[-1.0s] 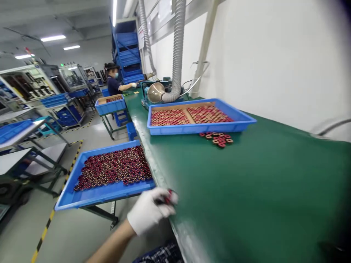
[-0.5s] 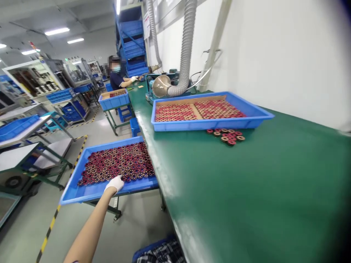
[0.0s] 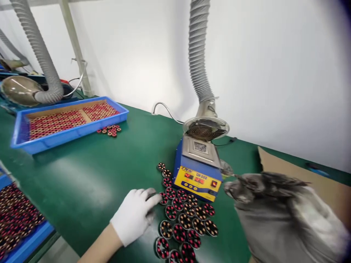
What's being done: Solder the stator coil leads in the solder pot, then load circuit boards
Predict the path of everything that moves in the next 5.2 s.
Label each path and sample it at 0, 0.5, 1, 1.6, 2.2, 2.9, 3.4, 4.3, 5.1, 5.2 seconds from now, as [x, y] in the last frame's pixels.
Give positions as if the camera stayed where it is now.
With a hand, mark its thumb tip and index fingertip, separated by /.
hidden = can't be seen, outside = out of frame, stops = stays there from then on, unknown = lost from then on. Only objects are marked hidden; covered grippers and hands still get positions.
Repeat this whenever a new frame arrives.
red-coil stator with metal ring: [154, 197] [198, 177] [223, 173] [229, 184] [223, 175] [216, 170] [210, 168] [216, 171] [218, 176] [220, 175]
left hand: [151, 212]/[162, 200] [184, 180]/[193, 175] [197, 178]/[236, 167] [229, 191]/[228, 175] [215, 180]/[218, 166] [201, 183]/[210, 156] [201, 166]/[209, 160] [200, 183]/[218, 160] [188, 161]/[195, 161] [180, 153]/[186, 152]
right hand: [290, 192]/[271, 181] [221, 163]/[209, 156] [206, 177]/[219, 164] [270, 172]/[247, 166] [246, 177]/[226, 156] [239, 172]/[223, 164] [223, 172]/[207, 158] [239, 168]/[214, 163] [237, 180]/[216, 161] [239, 181]/[218, 162]

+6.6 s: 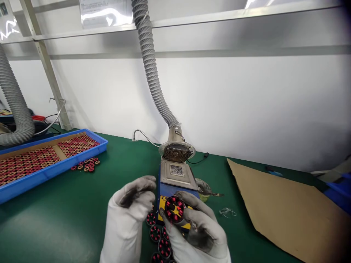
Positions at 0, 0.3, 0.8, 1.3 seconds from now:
red-coil stator with metal ring: [174, 209] [168, 214] [168, 211] [171, 209]
left hand: [157, 197]/[150, 183] [155, 188]/[150, 179] [147, 184]/[143, 175] [151, 189]/[146, 175]
right hand: [168, 213]/[182, 214] [161, 218]/[174, 217] [164, 217]/[177, 213] [165, 215]/[181, 212]

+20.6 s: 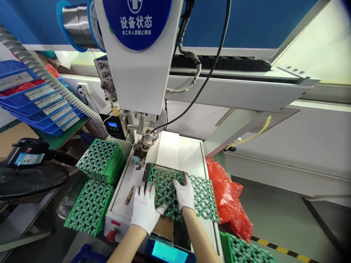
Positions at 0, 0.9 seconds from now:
left hand: [164, 205]/[154, 185] [151, 208]/[146, 190]

